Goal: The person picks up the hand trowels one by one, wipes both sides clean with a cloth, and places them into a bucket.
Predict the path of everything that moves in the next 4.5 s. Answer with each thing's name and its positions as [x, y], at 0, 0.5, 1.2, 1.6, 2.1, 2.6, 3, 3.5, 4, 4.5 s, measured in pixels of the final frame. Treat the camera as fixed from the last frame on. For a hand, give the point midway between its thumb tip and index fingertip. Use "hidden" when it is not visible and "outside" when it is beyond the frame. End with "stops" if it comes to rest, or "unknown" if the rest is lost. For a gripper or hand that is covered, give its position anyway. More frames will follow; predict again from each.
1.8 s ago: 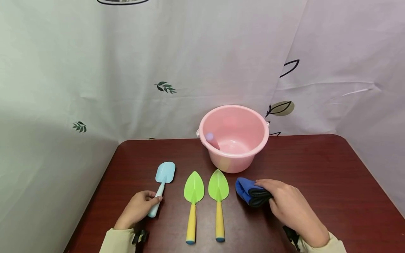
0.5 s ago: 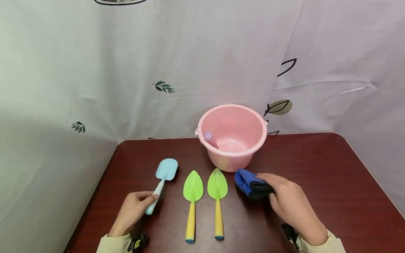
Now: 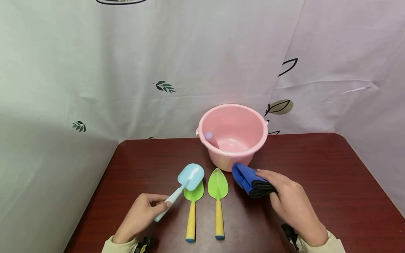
light blue hand trowel: [183, 187] [206, 193] [211, 199] [212, 201] [212, 199] [214, 198] [218, 196] [217, 194] [212, 192] [213, 193]
folded blue cloth with black edge: [251, 181] [244, 183] [235, 193] [235, 197] [235, 196] [237, 195] [242, 191] [245, 187] [251, 185] [243, 182]
left hand: [167, 204] [187, 210] [205, 207] [207, 206] [206, 205] [205, 204] [203, 203] [198, 201] [191, 200] [195, 200]
right hand: [265, 181] [260, 185] [247, 197] [238, 207] [238, 205] [240, 202] [247, 197] [253, 192] [263, 186] [258, 185]

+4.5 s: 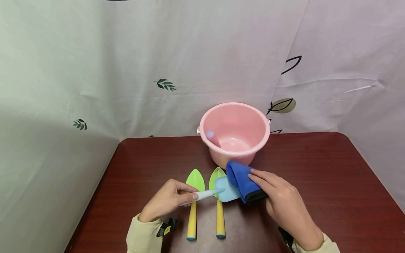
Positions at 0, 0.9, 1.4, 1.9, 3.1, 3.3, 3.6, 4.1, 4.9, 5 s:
light blue hand trowel: [215, 192] [214, 195] [215, 196] [216, 194] [218, 191] [218, 190] [216, 190] [210, 186] [213, 181] [214, 182]
folded blue cloth with black edge: [245, 182] [237, 190] [238, 192] [240, 191] [242, 184] [245, 183] [247, 182] [250, 181] [254, 176] [253, 175]
left hand: [196, 199] [207, 199] [207, 199] [205, 198] [199, 196] [198, 196] [195, 195] [190, 191] [194, 185] [196, 186]
right hand: [259, 185] [241, 195] [239, 199] [242, 198] [250, 190] [253, 189] [256, 188] [262, 183] [270, 176] [269, 176]

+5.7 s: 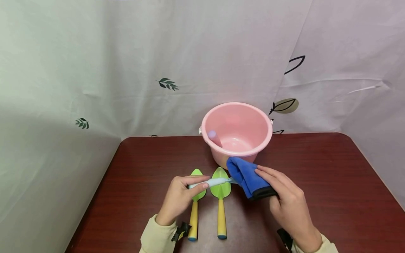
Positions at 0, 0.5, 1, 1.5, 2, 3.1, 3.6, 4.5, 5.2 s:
light blue hand trowel: [222, 181] [217, 186] [216, 187] [217, 189] [221, 189] [216, 183] [213, 180] [221, 185] [222, 185]
folded blue cloth with black edge: [249, 179] [241, 186] [239, 190] [239, 193] [240, 190] [255, 184] [260, 180] [242, 186] [243, 186]
left hand: [207, 184] [210, 189] [211, 190] [212, 191] [211, 193] [195, 187] [193, 184] [211, 191] [209, 192]
right hand: [268, 182] [258, 188] [251, 191] [248, 195] [252, 194] [266, 187] [273, 181] [257, 189] [255, 192]

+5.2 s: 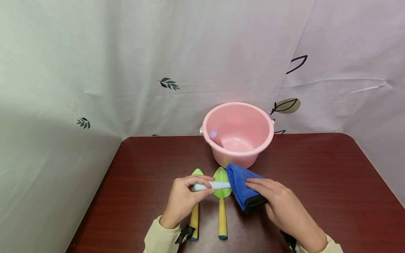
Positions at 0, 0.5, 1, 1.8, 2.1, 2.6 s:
light blue hand trowel: [223, 185] [224, 184] [222, 183] [212, 177] [210, 179] hidden
folded blue cloth with black edge: [244, 186] [246, 185] [250, 184] [257, 188] [257, 190] hidden
left hand: [210, 192] [207, 191] [202, 190] [187, 185] [185, 185] unknown
right hand: [256, 192] [259, 190] [263, 188] [267, 189] [268, 188] unknown

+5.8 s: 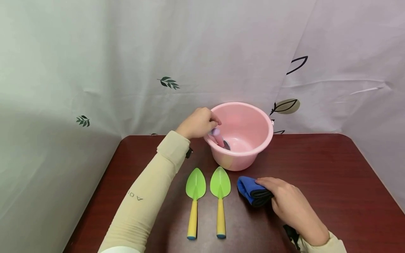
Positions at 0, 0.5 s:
light blue hand trowel: [226, 145] [239, 142]

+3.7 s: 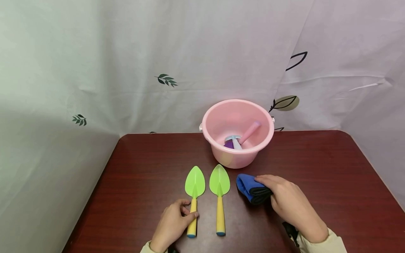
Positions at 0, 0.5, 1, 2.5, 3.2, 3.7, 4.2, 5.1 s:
folded blue cloth with black edge: [252, 190] [252, 190] [253, 190] [249, 183] [243, 189] [244, 190] [244, 191] [246, 184]
green trowel with yellow handle: [194, 199] [194, 199] [192, 200] [209, 204] [224, 202] [222, 197] [220, 192] [219, 189]
left hand: [192, 211] [193, 214] [189, 216] [199, 218] [218, 212] [216, 204] [212, 198] [205, 196]
right hand: [264, 187] [265, 186] [265, 186] [264, 183] [254, 193] [251, 200] [249, 201] [252, 191]

